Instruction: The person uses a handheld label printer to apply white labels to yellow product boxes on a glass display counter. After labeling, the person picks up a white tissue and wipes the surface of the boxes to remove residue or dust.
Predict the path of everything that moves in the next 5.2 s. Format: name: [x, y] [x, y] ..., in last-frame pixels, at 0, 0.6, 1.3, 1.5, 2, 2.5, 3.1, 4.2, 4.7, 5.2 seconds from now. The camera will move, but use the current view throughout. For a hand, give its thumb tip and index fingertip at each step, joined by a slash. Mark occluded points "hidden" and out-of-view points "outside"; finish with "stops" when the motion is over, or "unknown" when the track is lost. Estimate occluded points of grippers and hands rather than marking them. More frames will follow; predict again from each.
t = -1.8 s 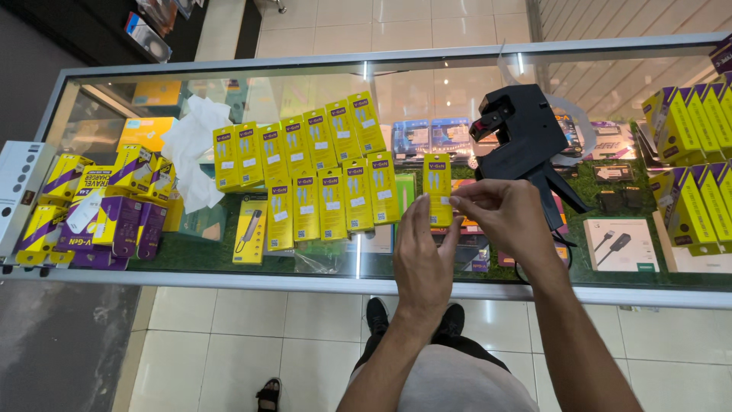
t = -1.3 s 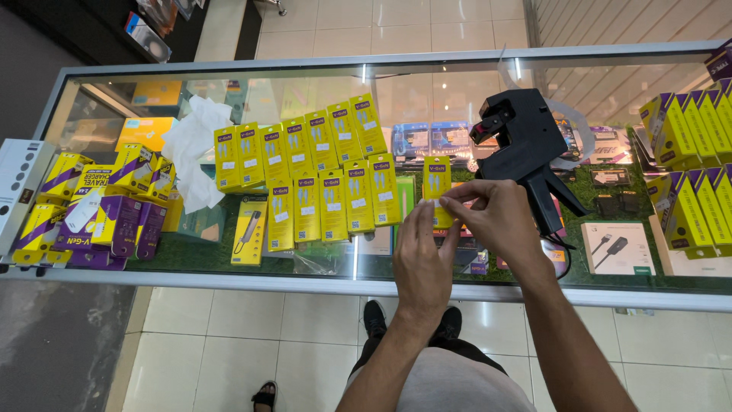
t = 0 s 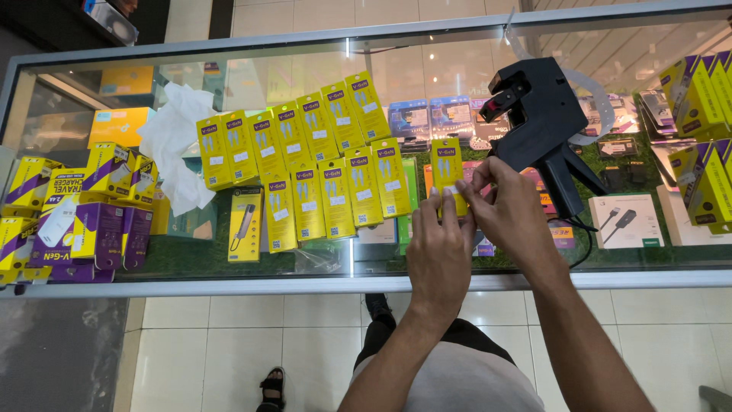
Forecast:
white tissue: [176, 147] [176, 147] [148, 91] [120, 60] [365, 155] [468, 171] [507, 172] [442, 186] [463, 148] [449, 199]
yellow V-Gen cable box: [448, 175] [442, 171] [442, 171] [442, 171] [442, 171] [442, 171] [449, 173] [411, 136] [435, 154] [424, 151]
left hand: [472, 216]/[448, 196] [304, 177]/[290, 157] [183, 115]/[170, 105] [149, 101]/[131, 61] [355, 169]/[355, 129] [432, 188]/[472, 164] [465, 186]/[455, 136] [413, 158]/[409, 126] [445, 158]/[438, 129] [435, 166]/[424, 130]
right hand: [459, 186]/[471, 193] [353, 184]/[370, 179] [272, 186]/[290, 187] [285, 179]/[299, 173] [359, 209]/[371, 147] [492, 174]/[482, 152] [518, 177]/[515, 152] [445, 223]/[425, 189] [461, 167]/[464, 111] [440, 210]/[443, 166]

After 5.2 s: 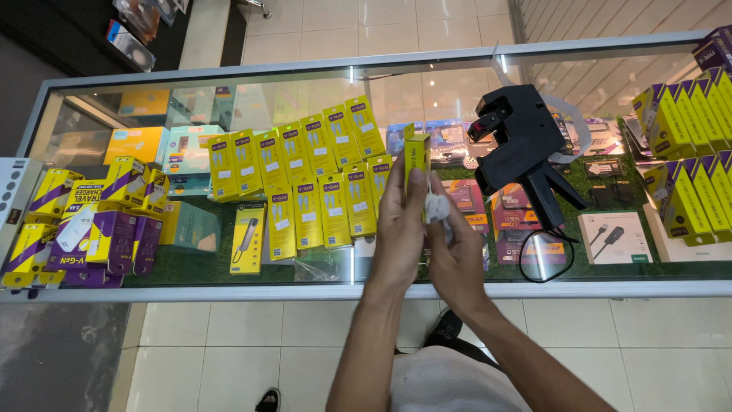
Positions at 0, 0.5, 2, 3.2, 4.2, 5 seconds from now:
white tissue: [437, 208] [439, 156] [418, 139] [469, 150] [451, 204] [339, 220]
yellow V-Gen cable box: [416, 166] [434, 186] [400, 159] [428, 177] [399, 193] [283, 250]
left hand: [421, 176]/[414, 146] [443, 197]/[429, 154] [425, 185]/[415, 149] [439, 188]/[413, 149] [404, 208]/[390, 167] [303, 286]/[282, 252]
right hand: [429, 218]/[431, 178] [447, 172]/[441, 131] [426, 179]/[408, 149] [484, 178]/[480, 154] [455, 213]/[456, 190] [332, 234]/[307, 209]

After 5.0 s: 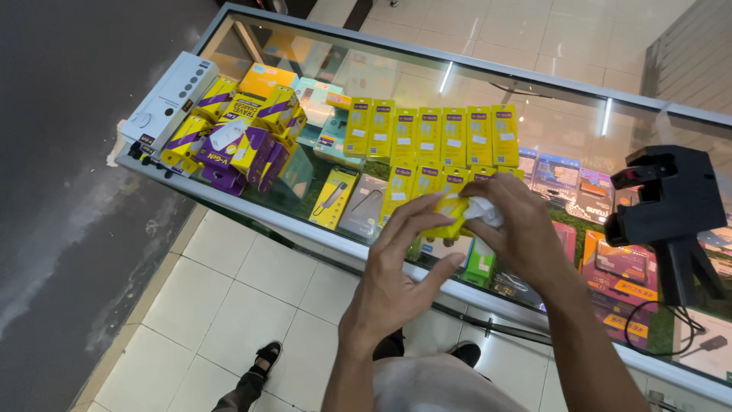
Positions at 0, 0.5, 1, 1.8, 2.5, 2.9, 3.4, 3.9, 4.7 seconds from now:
white tissue: [482, 212] [400, 195] [408, 198] [484, 213] [498, 220] [523, 178] [497, 206] [526, 170] [517, 157]
yellow V-Gen cable box: [446, 217] [312, 183] [300, 172] [290, 172] stops
yellow V-Gen cable box: [399, 191] [399, 191] [399, 191] [399, 191] [458, 204] [476, 212] [475, 178] [490, 208] [479, 203]
left hand: [460, 257]/[451, 219] [313, 198]/[288, 181] [309, 201]/[296, 189] [410, 197]/[383, 181] [473, 214]/[448, 210] [471, 211]/[467, 181] [492, 177]/[481, 161] [496, 200]/[517, 188] [471, 175]/[501, 186]
right hand: [465, 222]/[457, 190] [394, 199]/[379, 173] [400, 203]/[386, 180] [466, 214]/[458, 191] [502, 236]/[498, 193] [530, 195]/[538, 162] [482, 257]/[477, 207] [524, 204]/[530, 191] [497, 193]/[493, 184]

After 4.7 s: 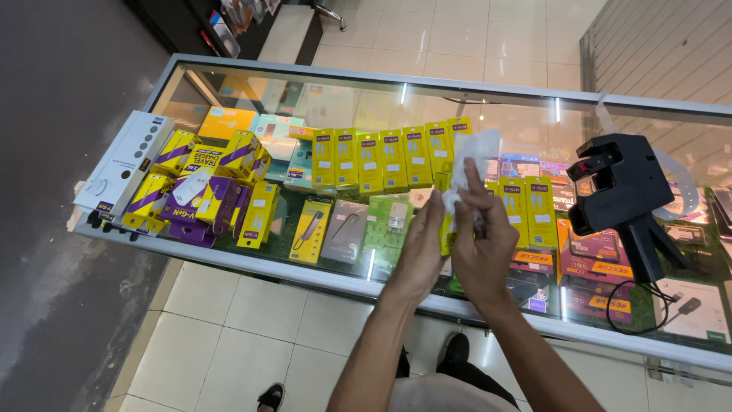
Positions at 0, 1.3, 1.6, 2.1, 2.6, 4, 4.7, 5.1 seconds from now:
white tissue: [471, 166] [479, 176] [490, 158] [514, 166] [503, 180] [395, 233] [459, 198] [479, 193]
yellow V-Gen cable box: [447, 212] [458, 194] [463, 193] [462, 195] [452, 209] [254, 213] stops
yellow V-Gen cable box: [324, 158] [324, 158] [324, 158] [324, 158] [324, 158] [324, 158] [324, 140] [324, 129]
left hand: [433, 189]/[463, 194] [461, 202]/[452, 176] [475, 203]/[436, 168] [469, 207]/[441, 170] [472, 222]/[441, 189] [268, 216]/[250, 213] [338, 157]/[325, 140] [334, 134]/[302, 133]
right hand: [460, 203]/[454, 195] [473, 189]/[477, 168] [482, 178]/[472, 166] [513, 178]/[505, 182] [485, 183]/[491, 180] [405, 260]/[391, 250] [478, 222]/[457, 205] [499, 222]/[482, 201]

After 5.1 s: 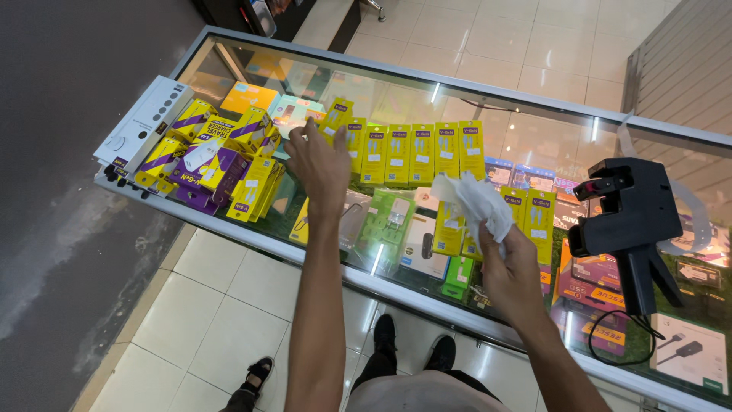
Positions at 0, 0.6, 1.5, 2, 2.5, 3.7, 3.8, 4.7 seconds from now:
white tissue: [476, 204] [516, 201] [443, 209] [436, 197] [443, 187] [471, 233] [508, 200] [384, 239]
yellow V-Gen cable box: [450, 229] [447, 219] [434, 184] [419, 180] hidden [429, 195] [434, 214] [342, 208]
left hand: [342, 127]/[313, 122] [460, 232]/[433, 212] [432, 198]/[437, 180] [414, 190]/[440, 178] [435, 211]/[461, 212] [437, 195]/[415, 170] [456, 211]/[417, 178] [339, 214]/[320, 193]
right hand: [491, 235]/[479, 213] [518, 214]/[497, 205] [442, 252]/[438, 208] [436, 258]/[429, 204] [448, 198]/[448, 194] [488, 228]/[478, 224] [511, 204]/[507, 202] [386, 202]/[377, 194]

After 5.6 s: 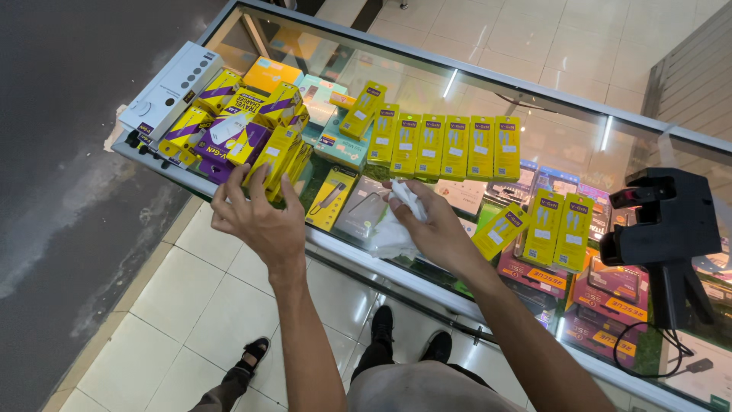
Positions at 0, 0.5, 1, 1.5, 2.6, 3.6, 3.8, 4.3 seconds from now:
white tissue: [399, 223] [545, 207] [503, 253] [514, 208] [505, 214] [564, 220] [511, 253] [512, 257]
yellow V-Gen cable box: [500, 231] [512, 241] [474, 207] [489, 221] [516, 182] [535, 194] [547, 203] [549, 214]
left hand: [280, 180]/[265, 169] [509, 254]/[500, 203] [457, 214]/[449, 180] [484, 230]/[455, 185] [493, 197]/[502, 176] [507, 209]/[481, 167] [526, 219]/[506, 178] [526, 233]/[517, 191]
right hand: [394, 199]/[387, 187] [551, 181]/[547, 160] [491, 241]/[484, 215] [519, 209]/[512, 183] [511, 220]/[518, 183] [560, 220]/[565, 207] [517, 210]/[491, 209] [512, 229]/[507, 216]

